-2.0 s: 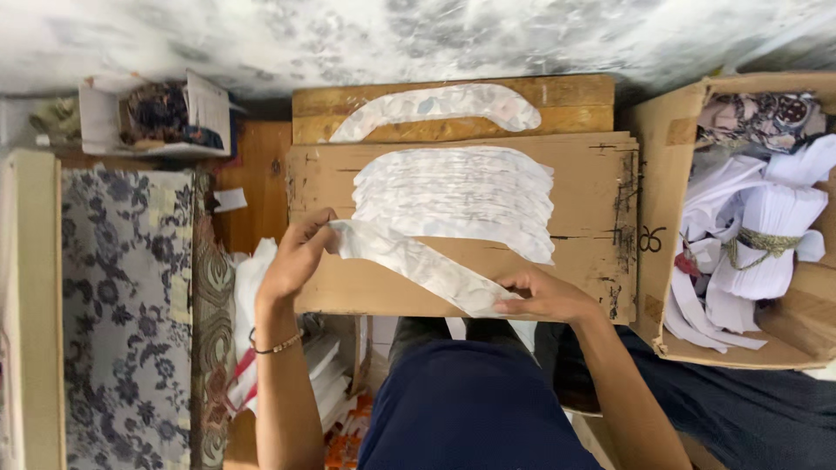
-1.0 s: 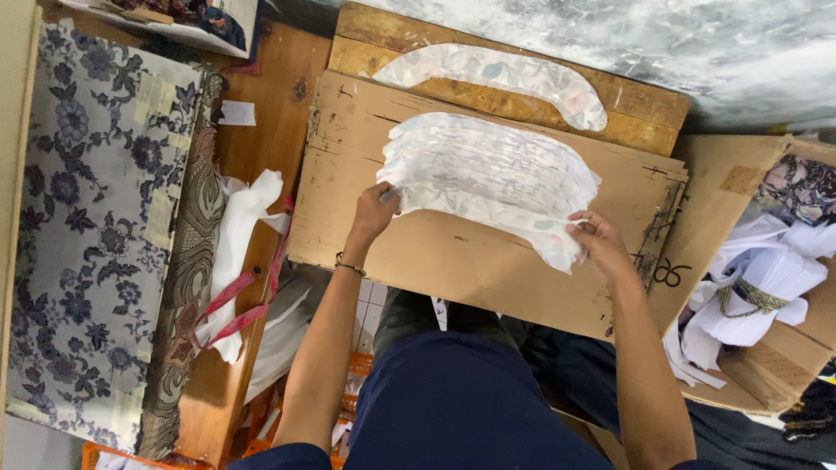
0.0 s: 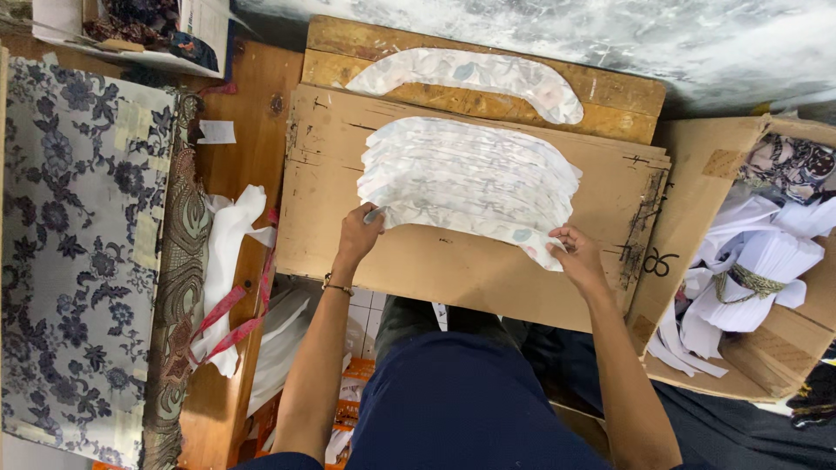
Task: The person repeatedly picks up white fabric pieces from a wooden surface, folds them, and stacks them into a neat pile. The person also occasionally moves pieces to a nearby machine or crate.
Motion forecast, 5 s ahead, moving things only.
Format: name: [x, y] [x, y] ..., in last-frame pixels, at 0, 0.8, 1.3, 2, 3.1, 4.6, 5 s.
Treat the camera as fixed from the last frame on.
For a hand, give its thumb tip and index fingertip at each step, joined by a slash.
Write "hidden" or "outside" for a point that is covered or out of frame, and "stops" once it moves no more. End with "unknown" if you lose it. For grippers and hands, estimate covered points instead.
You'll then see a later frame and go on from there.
thin white interfacing strip: hidden hidden hidden hidden [263, 155] [292, 201] [304, 207]
bundle of white interfacing strips: [223, 268] [223, 268] [223, 268] [223, 268] [241, 259] [258, 258] [263, 257]
left hand: [382, 214]/[382, 216] [389, 219]/[385, 216] [337, 228]/[322, 233] [267, 231]/[268, 234] [267, 211]/[282, 207] [272, 220]/[273, 214] [273, 217]/[275, 216]
right hand: [546, 248]/[548, 237] [548, 258]/[554, 247] [562, 265]/[572, 261] [309, 236]/[308, 221] [282, 117]/[285, 113] [272, 219]/[264, 226] [299, 238]/[296, 251]

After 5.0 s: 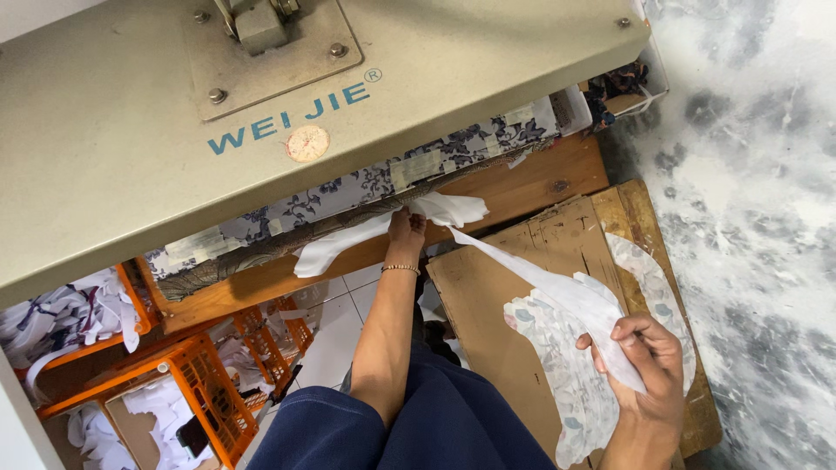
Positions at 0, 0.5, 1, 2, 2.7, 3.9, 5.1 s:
thin white interfacing strip: [555, 283] [556, 292] [629, 316] [515, 203] stops
curved white interfacing strip: hidden hidden hidden hidden hidden [327, 376] [215, 294]
left hand: [405, 203]/[409, 204] [401, 206]/[407, 202] [397, 203]/[404, 203] [412, 209]/[414, 209] [397, 214]/[404, 212] [271, 324]/[273, 310] [176, 279]/[169, 276]
right hand: [626, 337]/[616, 339] [636, 352]/[626, 359] [695, 383]/[692, 379] [492, 218]/[508, 197] [416, 232]/[422, 199] [372, 431]/[386, 416] [248, 320]/[251, 292]

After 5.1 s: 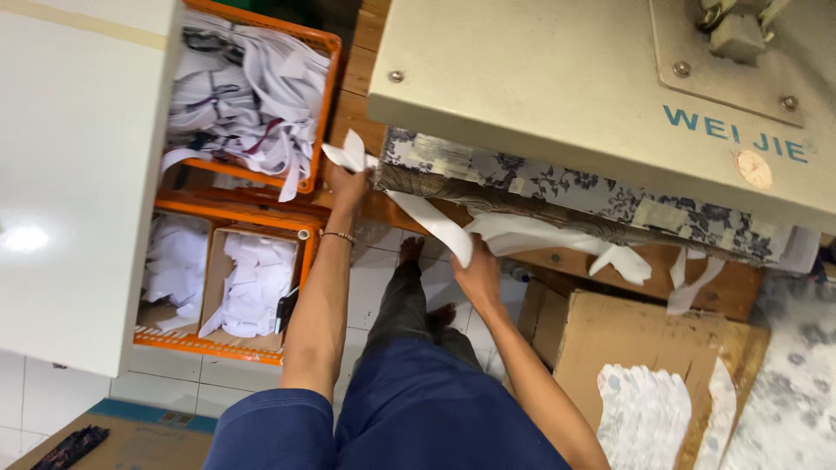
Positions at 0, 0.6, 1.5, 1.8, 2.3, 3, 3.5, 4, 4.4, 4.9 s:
bundle of white interfacing strips: [555, 236] [555, 236] [556, 249] [585, 269] [537, 243] [534, 244] [530, 245] [546, 247] [550, 243] [580, 232]
curved white interfacing strip: [418, 209] [394, 207] [427, 240] [447, 219] hidden hidden hidden hidden hidden hidden
left hand: [371, 167]/[363, 160] [369, 182]/[333, 170] [416, 218]/[404, 218] [477, 220]/[471, 218] [499, 235]/[510, 229] [504, 230]/[514, 232] [513, 232]/[504, 231] [517, 228]/[501, 221] [507, 245]/[499, 252] [524, 250]/[513, 237]
right hand: [454, 255]/[471, 232] [506, 257]/[507, 221] [514, 254]/[512, 230] [562, 263]/[567, 242] [522, 253]/[524, 226] [544, 275]/[561, 262] [566, 270]/[583, 260] [573, 270]/[604, 255] [577, 274]/[588, 258] [559, 262]/[558, 254]

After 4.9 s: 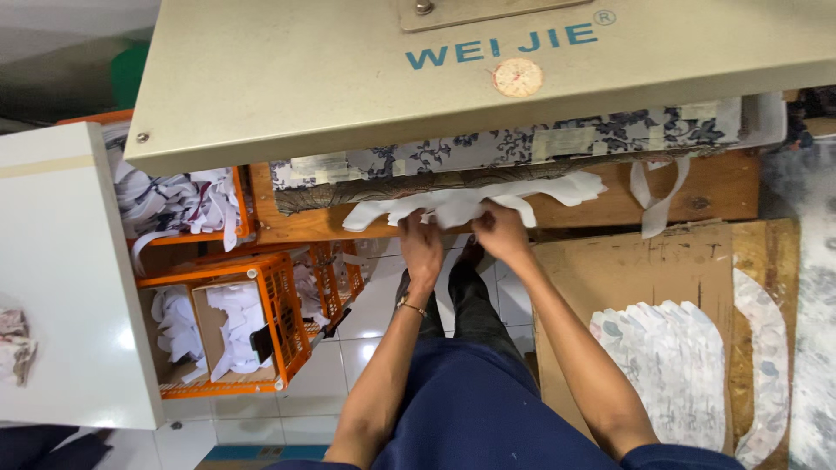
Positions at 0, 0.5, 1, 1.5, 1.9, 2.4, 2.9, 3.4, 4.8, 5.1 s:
curved white interfacing strip: [464, 209] [663, 191] outside outside outside outside [747, 459] [694, 422] [669, 404] [667, 399]
left hand: [433, 222]/[423, 211] [460, 221]/[450, 200] [578, 283]/[560, 250] [778, 452]/[761, 396] outside/[769, 427] [791, 407]/[790, 374] [671, 313]/[666, 308] [624, 321]/[625, 312] [607, 311]/[602, 307] [606, 302]/[604, 296]
right hand: [478, 223]/[478, 214] [746, 209]/[740, 212] [772, 398]/[775, 391] [716, 454]/[711, 438] outside outside outside [637, 462]/[636, 458] [619, 436]/[620, 434] [611, 442]/[616, 441]

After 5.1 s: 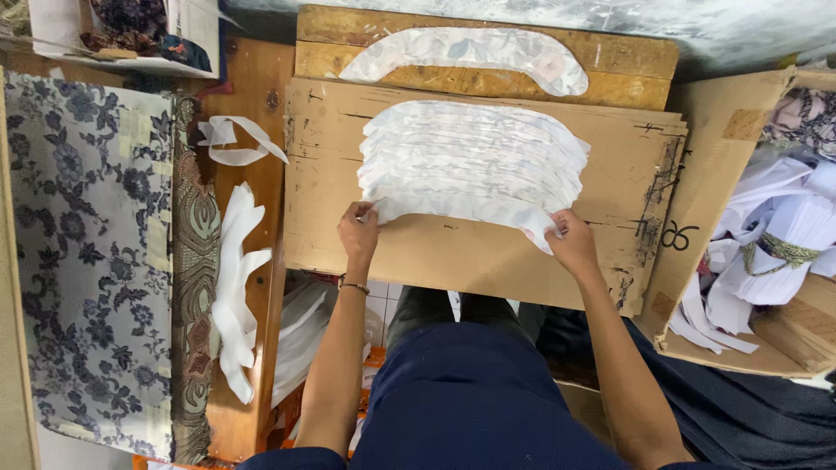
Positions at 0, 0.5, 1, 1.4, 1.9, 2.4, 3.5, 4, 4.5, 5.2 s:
curved white interfacing strip: [462, 205] [463, 201] [425, 186] [425, 186] [425, 186] [425, 186] [425, 186] [425, 186] hidden hidden
curved pale floral fabric piece: [468, 47] [468, 47] [468, 47] [468, 47] [475, 30] [451, 18] [531, 179] [455, 172] [468, 218] [481, 199]
left hand: [374, 209]/[369, 206] [370, 208]/[356, 208] [359, 217]/[349, 219] [354, 211]/[345, 208] [347, 186]/[339, 183] [362, 89]/[350, 84] [543, 175]/[517, 167] [414, 159]/[399, 149] [361, 203]/[361, 210] [398, 192]/[392, 196]
right hand: [546, 231]/[553, 221] [560, 237]/[571, 223] [536, 164]/[549, 158] [398, 45]/[397, 39] [407, 59]/[408, 47] [403, 35]/[402, 29] [546, 179]/[494, 108] [489, 213]/[478, 204] [535, 243]/[537, 247] [550, 223]/[549, 217]

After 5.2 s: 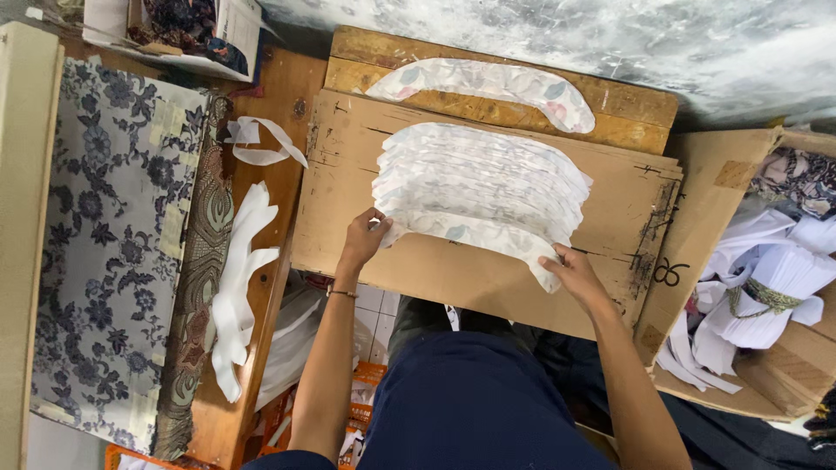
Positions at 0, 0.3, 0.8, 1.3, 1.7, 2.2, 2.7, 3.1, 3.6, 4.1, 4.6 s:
curved pale floral fabric piece: [473, 231] [473, 231] [465, 222] [449, 220] stops
curved white interfacing strip: hidden hidden hidden hidden hidden hidden [265, 309] [225, 272] [190, 202] [264, 195] [417, 179]
left hand: [390, 219]/[383, 223] [394, 220]/[389, 222] [381, 220]/[368, 216] [297, 263]/[291, 271] [252, 313]/[257, 322] [250, 338]/[263, 340] [263, 333]/[279, 330] [257, 305]/[264, 308] [272, 245]/[247, 233] [296, 265]/[271, 208] [407, 220]/[435, 225]
right hand: [541, 259]/[539, 253] [539, 258]/[541, 255] [548, 265]/[558, 255] [557, 261]/[569, 254] [378, 231]/[380, 220] [271, 318]/[266, 302] [271, 321]/[269, 317] [241, 257]/[239, 257] [256, 182]/[249, 178] [340, 248]/[341, 247] [455, 172]/[457, 155]

